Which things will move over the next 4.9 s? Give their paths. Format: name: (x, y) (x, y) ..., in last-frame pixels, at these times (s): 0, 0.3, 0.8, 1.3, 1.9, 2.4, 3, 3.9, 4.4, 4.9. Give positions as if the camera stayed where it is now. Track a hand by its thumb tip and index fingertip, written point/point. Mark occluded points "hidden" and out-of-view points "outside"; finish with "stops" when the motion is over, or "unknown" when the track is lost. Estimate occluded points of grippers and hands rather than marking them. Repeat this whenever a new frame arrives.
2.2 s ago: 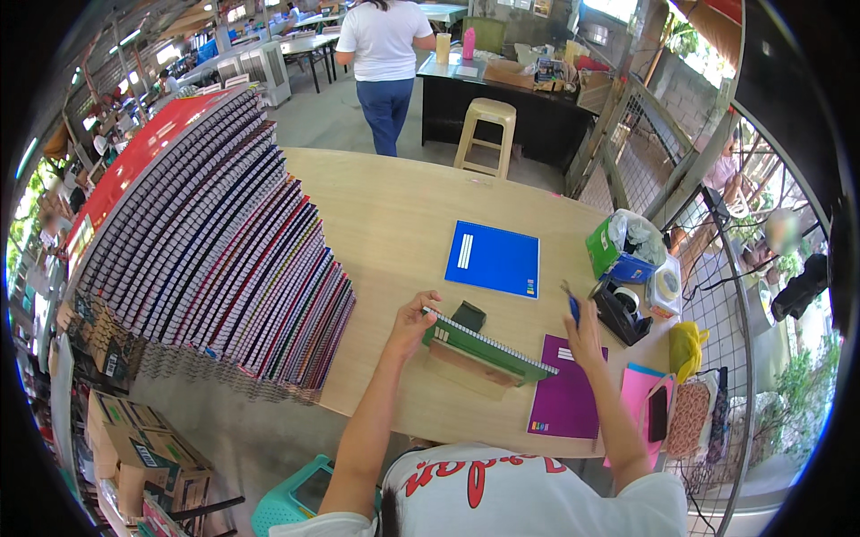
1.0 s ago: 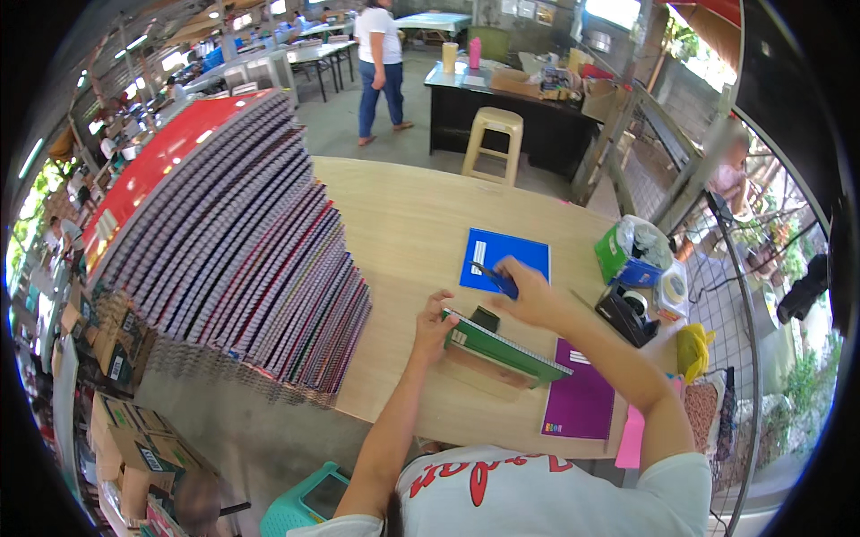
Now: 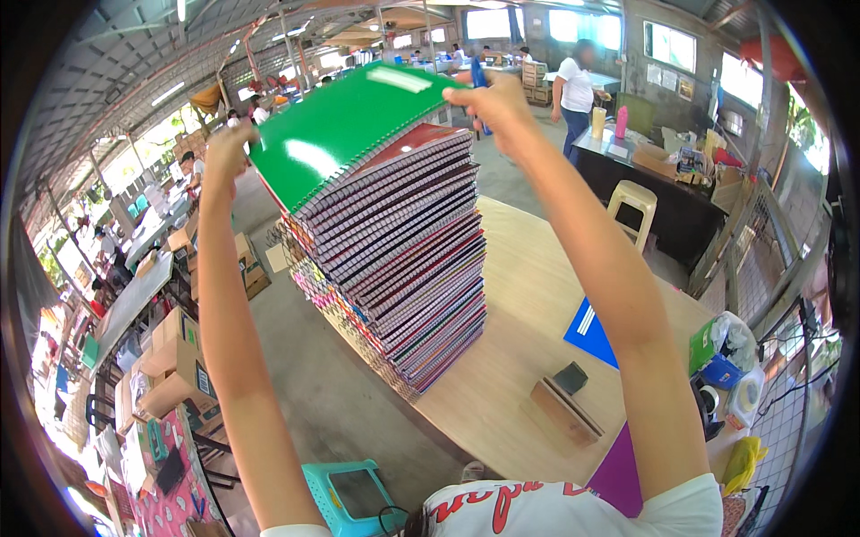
green spiral notebook: (352, 128) (363, 146) (388, 135) stops
blue notebook: (591, 333) (591, 333) (591, 333) (643, 308) (597, 325) (605, 386) (662, 361) (653, 381) (669, 384) (658, 369)
blue-handled pliers: (478, 83) (471, 111) (659, 402) (664, 414) stops
spiral binding coil: (666, 384) (666, 384) (666, 384) (666, 384) (666, 384) (666, 384) (667, 381) (640, 439) (639, 437) (627, 434)
left hand: (258, 133)/(260, 123) (285, 157)/(297, 147) (563, 321)/(560, 317) (580, 325)/(573, 320) (520, 328)/(523, 312) (535, 382)/(537, 367) (619, 433)/(619, 421) (603, 431)/(611, 428) (608, 425)/(615, 419) (612, 438)/(619, 428)
right hand: (450, 93)/(462, 85) (451, 122)/(471, 127) (647, 405)/(665, 402) (619, 374)/(642, 367) (592, 381)/(595, 374) (585, 434)/(593, 425) (658, 391)/(668, 381) (625, 441)/(625, 432) (620, 437)/(626, 425) (634, 401)/(638, 391)

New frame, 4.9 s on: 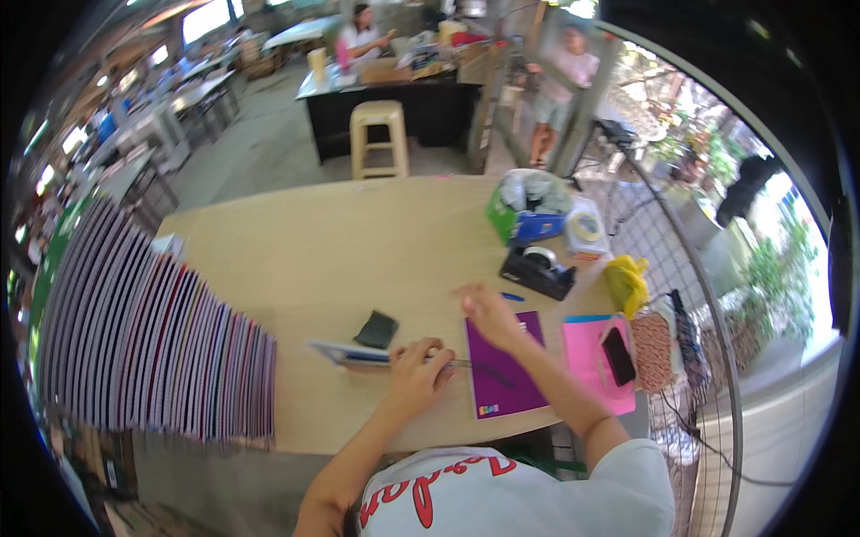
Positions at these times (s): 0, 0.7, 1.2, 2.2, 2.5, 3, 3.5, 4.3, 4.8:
blue notebook: (376, 356) (370, 353) (370, 356) (393, 359) (387, 358) (401, 354) (401, 355) (396, 355) (395, 352)
dark green curved pad: (376, 329) (455, 329) (458, 331) (420, 320) (401, 332) (378, 315) (358, 327) (375, 322) (384, 318)
spiral binding coil: (460, 364) (441, 357) (429, 357) (405, 353) (396, 355) (392, 340) stops
left hand: (452, 369)/(450, 358) (437, 365)/(429, 355) (439, 367)/(423, 333) (389, 352)/(359, 333) (380, 352)/(343, 335) (381, 351)/(340, 328) (378, 348)/(332, 322) (345, 346)/(328, 328) (337, 334)/(330, 328)
right hand: (449, 320)/(447, 306) (467, 317)/(452, 326) (459, 348)/(446, 337) (425, 334)/(412, 331) (416, 343)/(401, 336) (386, 332)/(379, 321) (372, 328)/(364, 325) (384, 337)/(375, 320) (503, 312)/(512, 293)

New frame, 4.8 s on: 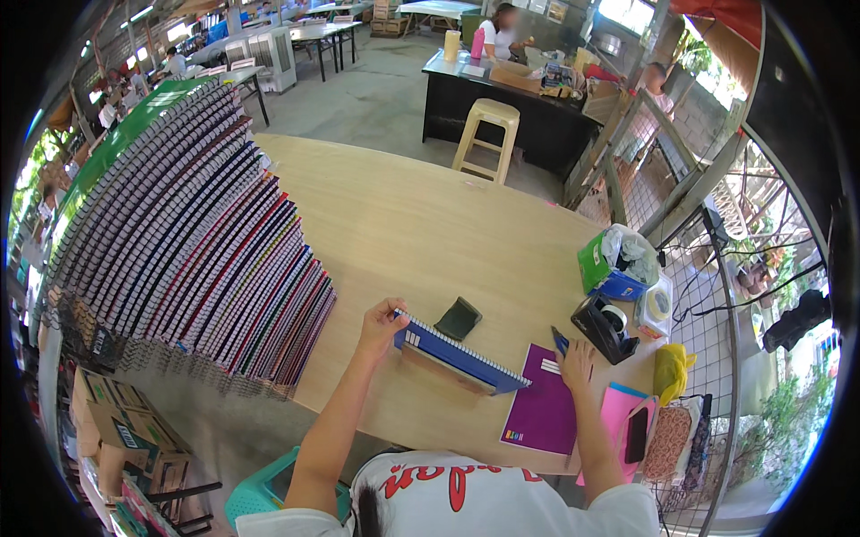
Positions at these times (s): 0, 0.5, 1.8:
blue-handled pliers: (560, 341) (429, 301) (519, 316)
left hand: (411, 319)/(405, 310) (416, 318)/(411, 298) (430, 325)/(419, 293)
right hand: (559, 353)/(573, 338) (453, 308)/(442, 286) (527, 329)/(539, 316)

